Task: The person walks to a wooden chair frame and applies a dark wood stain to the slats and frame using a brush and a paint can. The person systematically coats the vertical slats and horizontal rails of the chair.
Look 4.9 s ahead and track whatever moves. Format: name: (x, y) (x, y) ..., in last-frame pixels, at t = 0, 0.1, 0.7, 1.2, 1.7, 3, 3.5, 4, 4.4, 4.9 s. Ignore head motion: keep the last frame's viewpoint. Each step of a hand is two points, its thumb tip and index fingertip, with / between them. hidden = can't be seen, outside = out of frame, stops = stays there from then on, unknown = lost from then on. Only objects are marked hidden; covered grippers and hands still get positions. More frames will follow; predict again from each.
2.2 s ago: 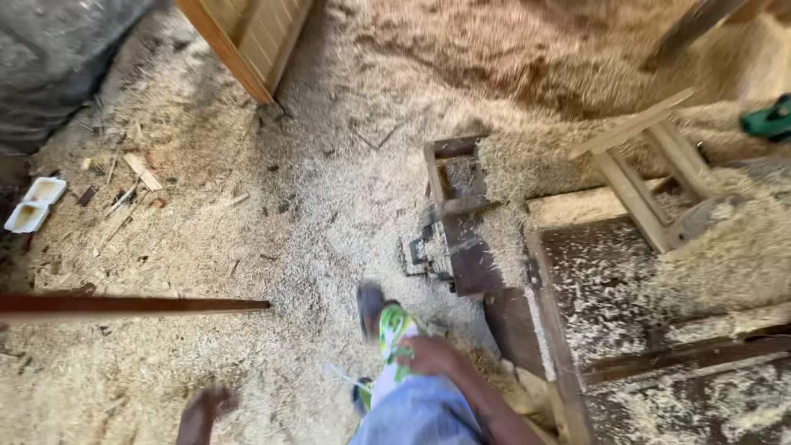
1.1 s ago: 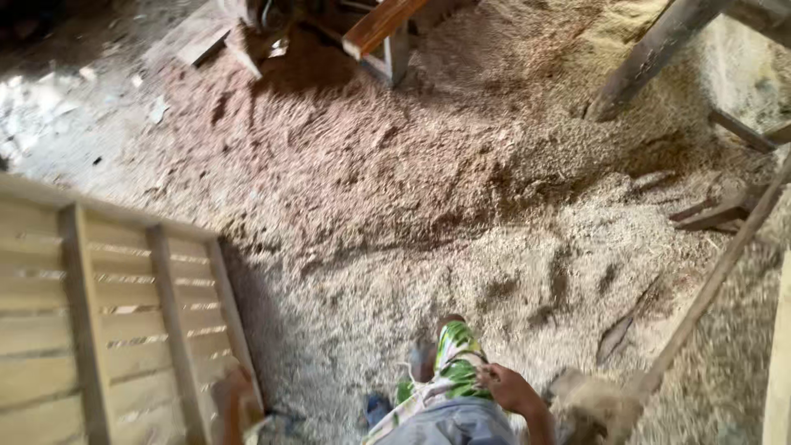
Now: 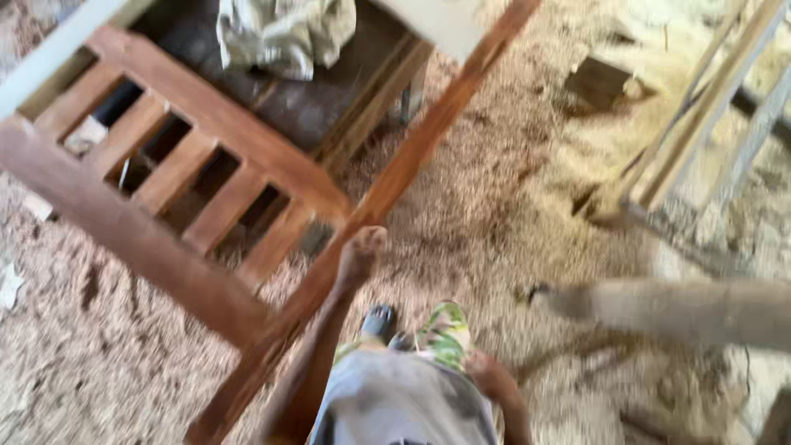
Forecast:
left hand: (382, 235)/(383, 236) (425, 185)/(419, 180) (476, 47)/(448, 40) outside outside outside outside outside outside outside/(415, 4)
right hand: (463, 361)/(466, 356) (483, 321)/(487, 318) (603, 84)/(605, 86) (622, 2)/(619, 12) outside outside outside outside (447, 26)/(429, 40) outside

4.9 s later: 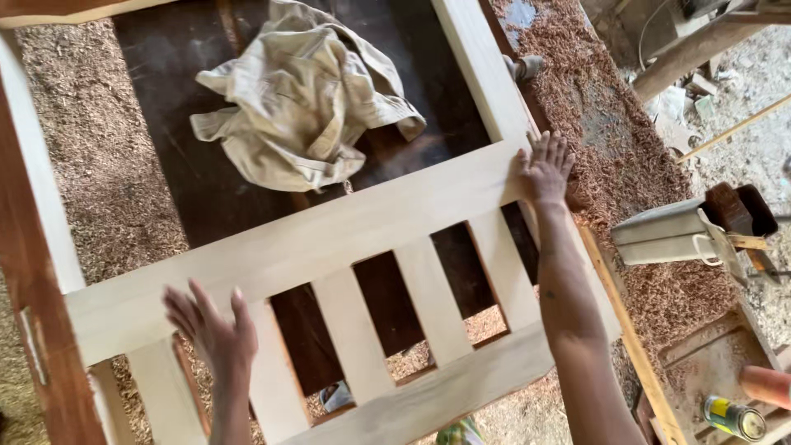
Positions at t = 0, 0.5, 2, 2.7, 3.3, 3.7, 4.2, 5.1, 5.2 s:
rectangular metal stain can with open lid: (686, 232) (686, 232) (686, 232) (686, 232) (686, 232) (649, 231) (621, 230) (604, 306) (585, 323)
wooden-handled paintbrush: (746, 237) (746, 237) (746, 237) (746, 237) (746, 237) (744, 222) outside outside outside
left hand: (236, 287)/(185, 276) (472, 244)/(445, 214) outside outside (632, 407)/(593, 367) (754, 254)/(699, 247) (709, 224)/(665, 220) (692, 326)/(685, 320) (663, 357)/(649, 352)
right hand: (516, 152)/(543, 133) (464, 186)/(463, 153) (388, 404)/(382, 380) (522, 334)/(525, 309) (712, 372)/(707, 359) (766, 255)/(751, 262) (790, 278)/(775, 292) (747, 324)/(752, 323) (778, 372)/(782, 359)

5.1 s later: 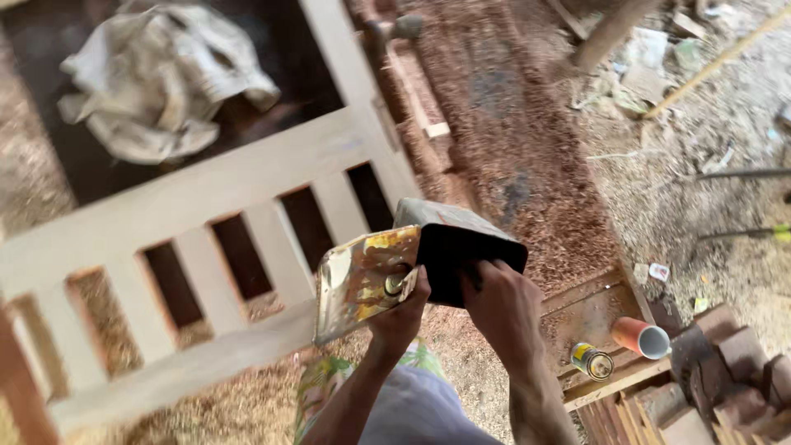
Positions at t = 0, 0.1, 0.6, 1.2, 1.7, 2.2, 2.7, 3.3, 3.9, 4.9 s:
rectangular metal stain can with open lid: (435, 262) (413, 275) outside outside outside outside outside outside outside outside
wooden-handled paintbrush: (476, 272) (434, 309) outside outside outside outside outside outside outside (30, 305)
left hand: (429, 275)/(417, 270) (390, 300)/(374, 295) outside outside outside outside outside outside outside outside
right hand: (465, 274)/(476, 273) (435, 310)/(446, 300) outside outside outside/(139, 443) outside outside outside outside (36, 311)/(34, 307)

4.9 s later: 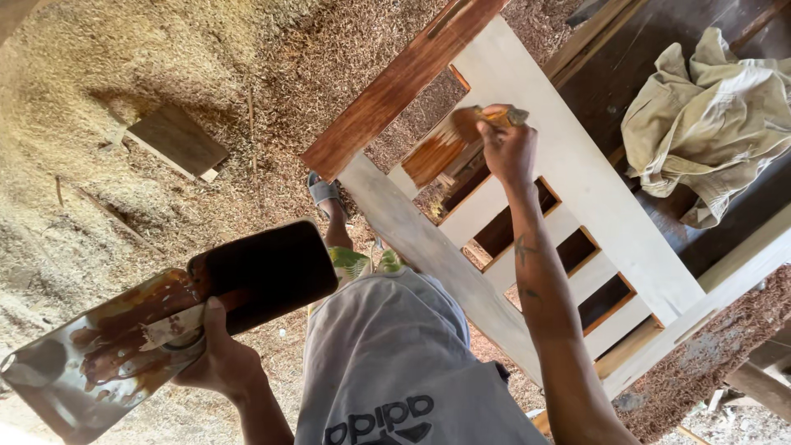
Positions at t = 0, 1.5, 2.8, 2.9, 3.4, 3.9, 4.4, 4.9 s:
rectangular metal stain can with open lid: (216, 297) (226, 279) (229, 295) (231, 297) (233, 292) (233, 301) (225, 273) (218, 284)
wooden-handled paintbrush: (482, 120) (470, 123) (436, 168) (421, 179) (484, 110) (454, 142) (413, 196) (262, 255)
left hand: (208, 304)/(169, 310) (221, 285)/(190, 289) (230, 303)/(145, 337) (232, 305)/(147, 343) (228, 302)/(167, 315) (231, 311)/(181, 311) (217, 277)/(164, 268) (219, 290)/(191, 280)
right hand: (477, 127)/(478, 120) (466, 126)/(454, 123) (427, 173)/(424, 166) (425, 176)/(422, 169) (479, 123)/(480, 118) (456, 140)/(442, 137) (408, 194)/(411, 189) (255, 260)/(255, 252)

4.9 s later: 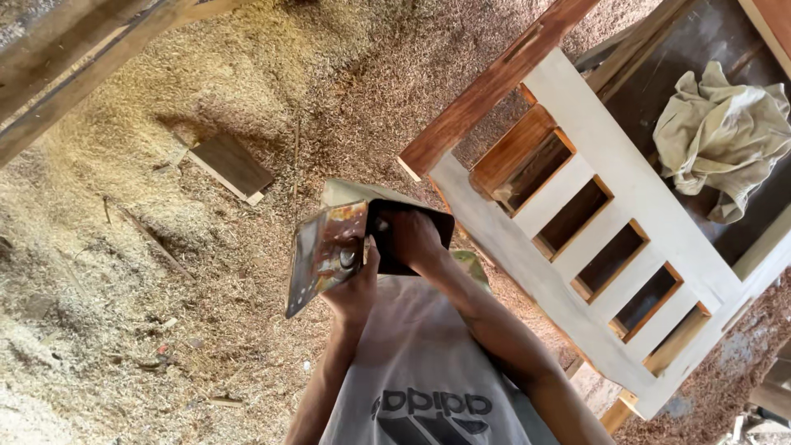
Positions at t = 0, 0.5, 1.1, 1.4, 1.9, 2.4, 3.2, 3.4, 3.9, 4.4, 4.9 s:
rectangular metal stain can with open lid: (373, 237) (339, 239) (403, 242) (448, 252) (455, 289) (433, 299) (462, 287) (464, 283) (466, 279) (466, 278) (474, 275)
wooden-handled paintbrush: (386, 226) (406, 246) (586, 243) (611, 219) (597, 182) (569, 207) (601, 165) (594, 188) (582, 192) (589, 190) (596, 175)
left hand: (373, 243)/(349, 234) (335, 243)/(297, 229) (400, 239)/(348, 224) (446, 253)/(379, 254) (458, 291)/(413, 295) (438, 302)/(389, 316) (465, 289)/(409, 301) (470, 288)/(417, 294) (473, 284)/(419, 289) (469, 278)/(420, 283) (478, 280)/(427, 284)
right hand: (381, 230)/(378, 224) (399, 252)/(397, 235) (604, 248)/(602, 232) (602, 222)/(601, 215) (586, 191)/(583, 186) (565, 207)/(565, 199) (602, 166)/(602, 159) (595, 187)/(587, 182) (590, 178)/(578, 175) (598, 177)/(587, 178) (586, 190)/(581, 186)

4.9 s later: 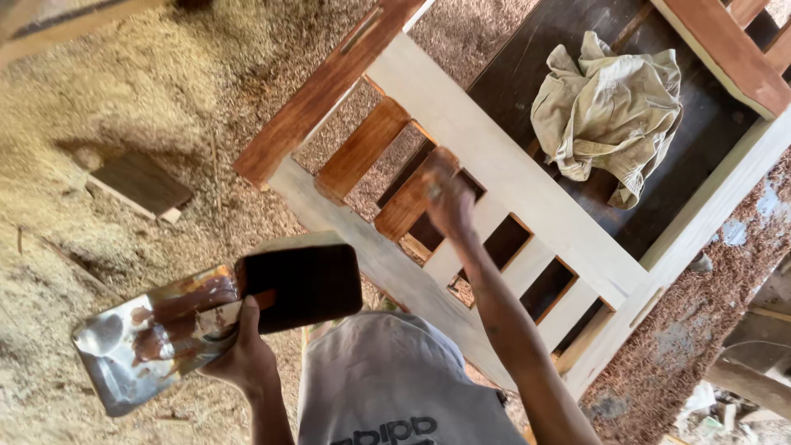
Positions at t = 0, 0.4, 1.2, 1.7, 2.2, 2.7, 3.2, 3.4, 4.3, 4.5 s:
rectangular metal stain can with open lid: (253, 297) (253, 291) (258, 308) (252, 316) (236, 322) (243, 338) (228, 343) (237, 345) (305, 332) (314, 332)
wooden-handled paintbrush: (435, 173) (421, 206) (405, 217) (467, 153) (400, 246) (276, 303) (286, 334) (303, 350) (466, 266) (479, 243)
left hand: (244, 304)/(191, 312) (243, 301)/(188, 306) (252, 315)/(184, 328) (242, 322)/(193, 329) (229, 324)/(177, 326) (236, 340)/(216, 334) (225, 347)/(193, 337) (230, 343)/(199, 337) (297, 342)/(262, 344) (308, 341)/(275, 342)
right hand: (427, 191)/(421, 186) (416, 209)/(408, 203) (405, 220)/(399, 215) (464, 152)/(463, 147) (387, 250)/(389, 244) (275, 306)/(277, 300) (275, 343)/(278, 325) (294, 359)/(294, 340) (464, 271)/(468, 260) (479, 245)/(479, 237)

